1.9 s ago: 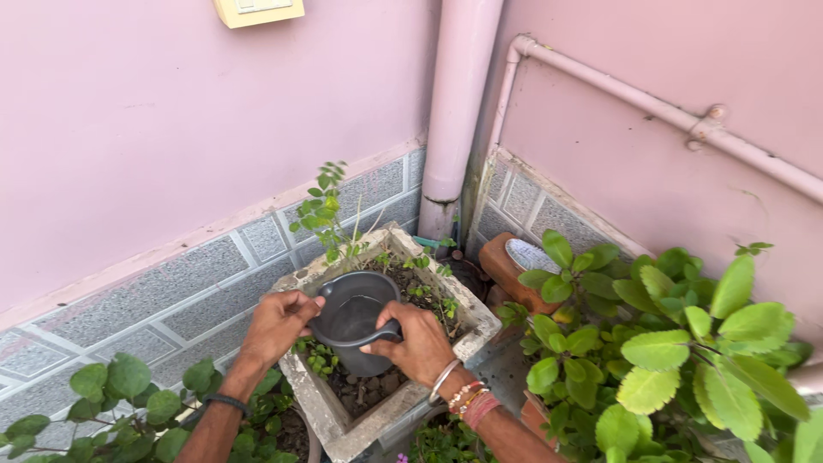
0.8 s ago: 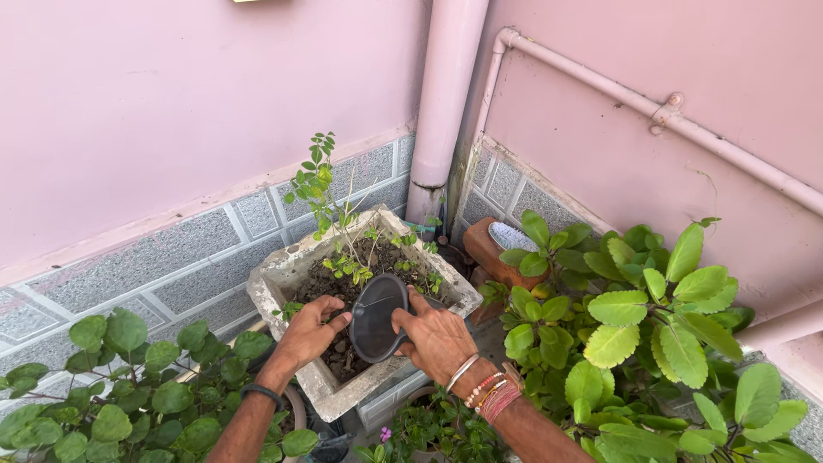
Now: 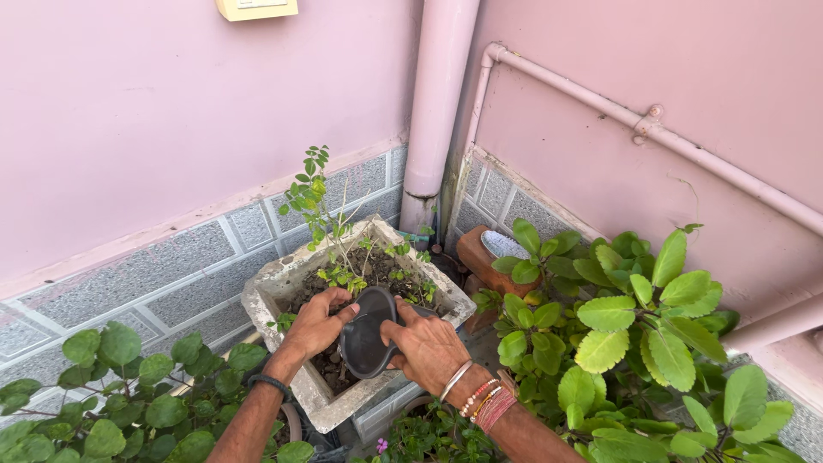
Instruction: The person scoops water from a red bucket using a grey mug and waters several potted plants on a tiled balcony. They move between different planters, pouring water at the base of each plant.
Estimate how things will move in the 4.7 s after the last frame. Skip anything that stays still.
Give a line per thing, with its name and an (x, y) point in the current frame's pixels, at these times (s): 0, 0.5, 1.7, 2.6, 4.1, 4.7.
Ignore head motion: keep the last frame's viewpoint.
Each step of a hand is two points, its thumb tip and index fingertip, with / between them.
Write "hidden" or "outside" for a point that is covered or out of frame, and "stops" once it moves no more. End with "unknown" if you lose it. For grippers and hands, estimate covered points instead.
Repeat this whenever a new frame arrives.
grey plastic mug: (375, 332) (392, 311) (432, 259) (385, 205) (349, 197) (380, 206)
left hand: (357, 308)/(349, 297) (367, 294)/(359, 284) (381, 246)/(379, 237) (359, 230)/(353, 218) (327, 244)/(325, 231) (348, 255)/(350, 249)
right hand: (395, 366)/(394, 341) (410, 348)/(413, 320) (445, 288)/(447, 267) (399, 229)/(397, 209) (363, 224)/(363, 202) (383, 228)/(395, 204)

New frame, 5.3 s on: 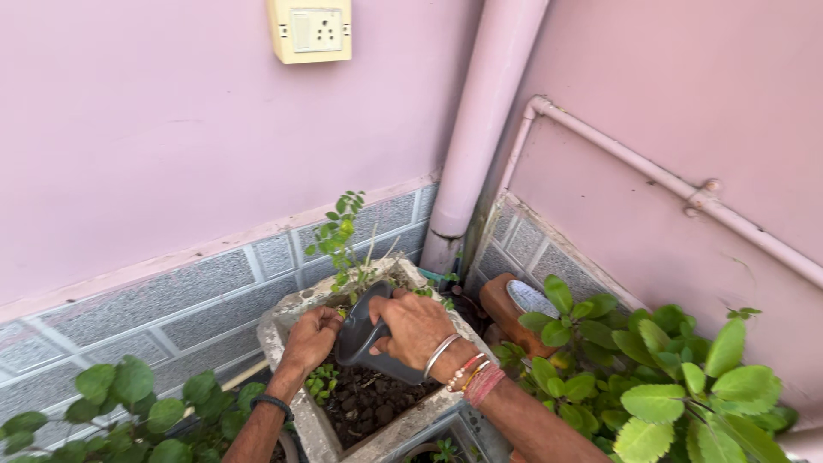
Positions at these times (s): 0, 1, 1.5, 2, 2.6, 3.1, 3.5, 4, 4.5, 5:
grey plastic mug: (374, 334) (366, 323) (399, 306) (402, 295) (421, 278) (433, 278) (453, 275) (425, 276) (417, 271) (406, 293)
left hand: (335, 319)/(338, 318) (333, 308)/(336, 310) (346, 305)/(346, 307) (355, 301)/(355, 302) (361, 300)/(361, 301) (380, 301)/(378, 305) (377, 295)/(382, 294) (380, 290)/(370, 281) (372, 288)/(357, 279) (364, 283)/(358, 286)
right hand: (373, 354)/(382, 321) (376, 347)/(374, 315) (401, 328)/(405, 298) (411, 316)/(410, 288) (430, 305)/(429, 277) (443, 303)/(438, 275) (468, 301)/(461, 275) (436, 295)/(429, 273) (434, 287)/(424, 269) (428, 321)/(420, 293)

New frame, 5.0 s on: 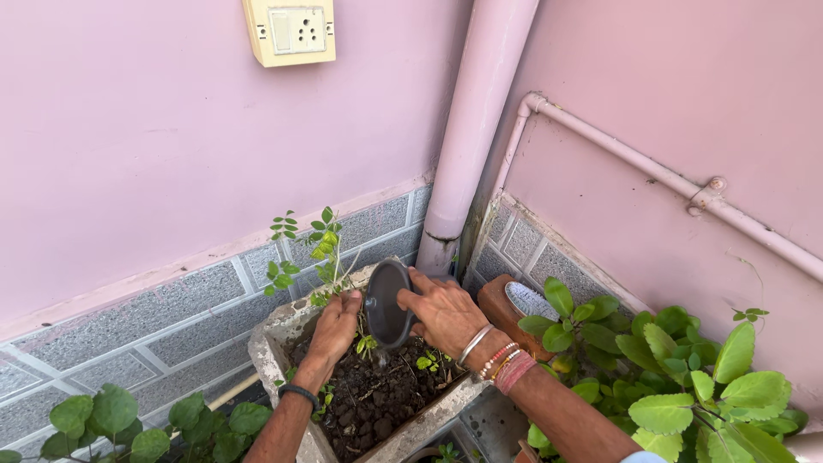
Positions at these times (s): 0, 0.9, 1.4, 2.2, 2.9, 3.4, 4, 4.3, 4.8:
grey plastic mug: (396, 305) (391, 281) (394, 266) (425, 267) (430, 232) (432, 235) (422, 262) (414, 265) (455, 353)
left hand: (354, 294)/(348, 296) (361, 290)/(356, 288) (355, 285)/(339, 285) (378, 289)/(374, 295) (366, 277)/(351, 283) (368, 274)/(355, 279) (379, 274)/(374, 272) (374, 292)/(359, 268) (401, 390)/(387, 368)
right hand: (419, 333)/(410, 305) (410, 308)/(399, 282) (407, 284)/(393, 274) (437, 283)/(420, 278) (416, 278)/(416, 277) (416, 282)/(413, 280) (440, 304)/(439, 274) (453, 320)/(456, 289) (505, 421)/(511, 377)

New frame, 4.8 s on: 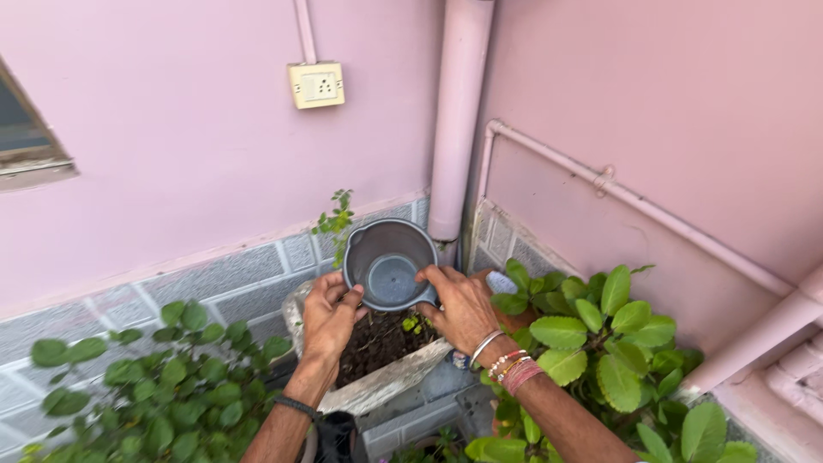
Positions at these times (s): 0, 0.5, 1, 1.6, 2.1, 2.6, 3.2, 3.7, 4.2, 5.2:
grey plastic mug: (390, 266) (378, 291) (321, 375) outside hidden hidden hidden outside outside outside
left hand: (356, 289)/(351, 280) (341, 317)/(337, 303) (269, 403)/(270, 374) outside outside unknown
right hand: (419, 307)/(422, 278) (410, 341)/(412, 313) (344, 444)/(350, 415) outside unknown

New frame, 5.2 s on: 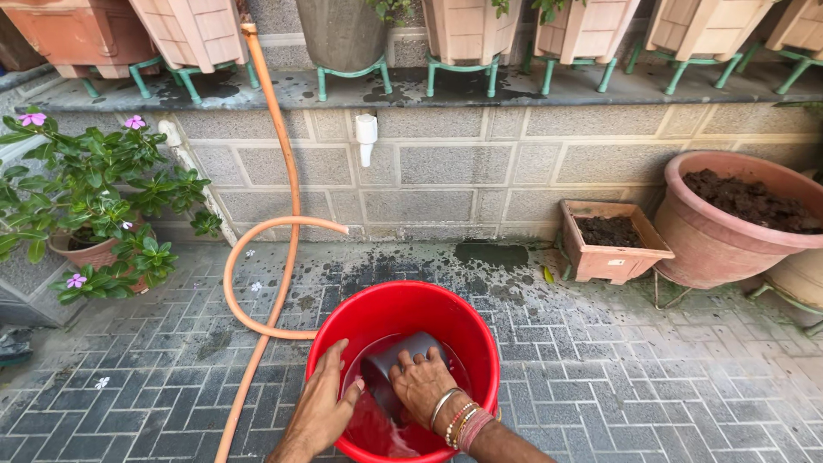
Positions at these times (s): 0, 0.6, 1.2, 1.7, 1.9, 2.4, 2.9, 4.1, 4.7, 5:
grey plastic mug: (400, 373) (410, 381) (386, 395) (383, 382) (382, 359) (345, 150) outside hidden hidden outside
left hand: (360, 382)/(342, 338) (352, 377)/(338, 338) (345, 377)/(335, 341) (345, 357)/(336, 327) (334, 340)/(321, 311) (293, 126)/(296, 120) outside unknown
right hand: (412, 414)/(408, 381) (398, 393)/(387, 375) (405, 413)/(406, 391) (390, 411)/(404, 381) (389, 390)/(408, 363) (343, 187)/(385, 173) outside unknown

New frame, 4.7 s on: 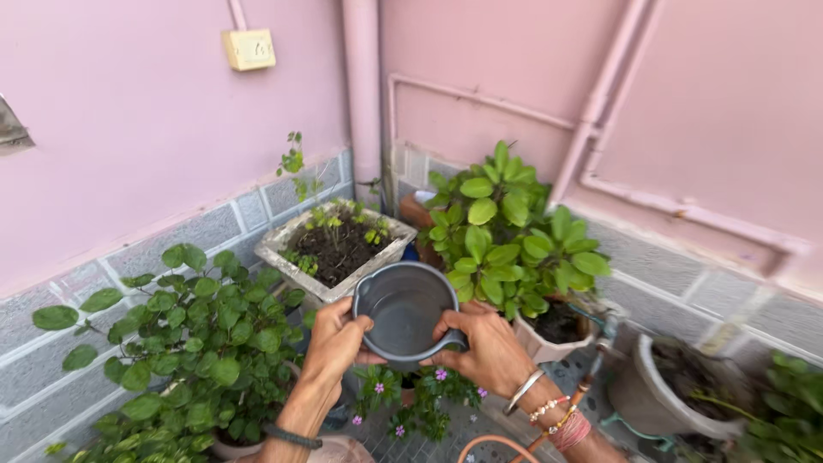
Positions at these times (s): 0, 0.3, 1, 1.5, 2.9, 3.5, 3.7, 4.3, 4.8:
grey plastic mug: (404, 315) (407, 275) (412, 278) (429, 324) (427, 338) stops
left hand: (365, 318)/(376, 301) (377, 280)/(379, 262) (388, 281)/(381, 274) (386, 319)/(386, 320) (389, 328)/(391, 338) (385, 326)/(387, 335) stops
right hand: (428, 369)/(440, 337) (430, 312)/(436, 295) (430, 304)/(437, 292) (445, 345)/(446, 334) (440, 352)/(441, 343) (436, 348)/(436, 338) (434, 346)/(436, 336) (430, 346)/(431, 336) (436, 347)/(437, 337)

